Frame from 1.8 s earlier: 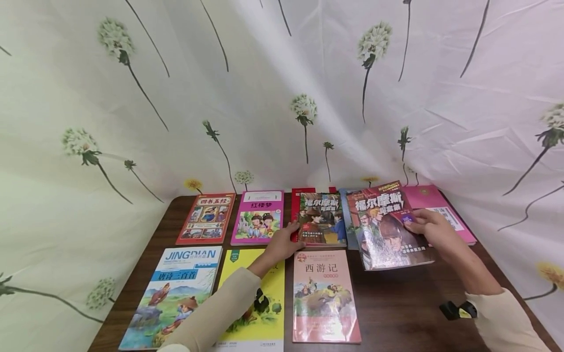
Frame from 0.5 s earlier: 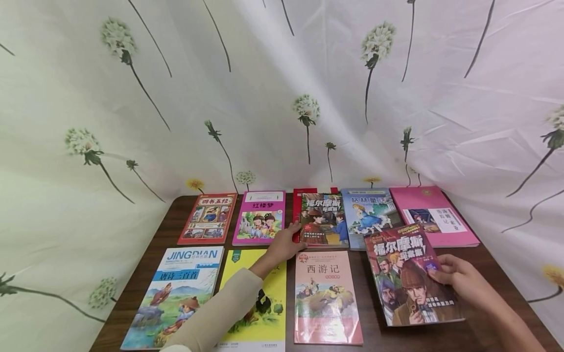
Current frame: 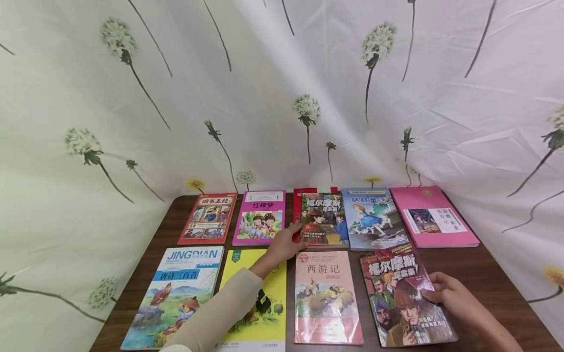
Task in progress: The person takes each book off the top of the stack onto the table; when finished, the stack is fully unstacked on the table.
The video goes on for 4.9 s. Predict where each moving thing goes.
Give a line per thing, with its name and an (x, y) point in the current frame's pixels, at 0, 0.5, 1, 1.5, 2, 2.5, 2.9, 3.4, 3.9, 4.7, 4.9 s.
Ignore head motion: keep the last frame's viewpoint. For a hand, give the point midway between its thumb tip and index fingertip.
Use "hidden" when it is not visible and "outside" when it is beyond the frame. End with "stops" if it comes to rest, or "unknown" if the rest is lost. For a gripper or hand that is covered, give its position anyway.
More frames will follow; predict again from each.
Sherlock Holmes book with dark red cover: (406, 294) (399, 298) (397, 296) (394, 301) stops
right hand: (410, 288) (406, 294) (404, 290) (397, 258) (368, 222) (340, 210) (327, 216) (317, 218) (318, 220) (320, 206) (321, 202)

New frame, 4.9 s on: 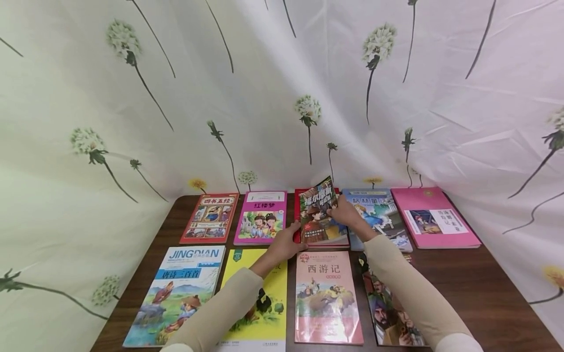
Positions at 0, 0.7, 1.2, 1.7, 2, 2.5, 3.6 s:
Sherlock Holmes book with green cover: (322, 212) (319, 217) (318, 218) (319, 213) (329, 207) (345, 200) (385, 213)
right hand: (322, 203) (321, 215) (322, 216) (319, 208) (330, 200) (345, 196) (391, 206)

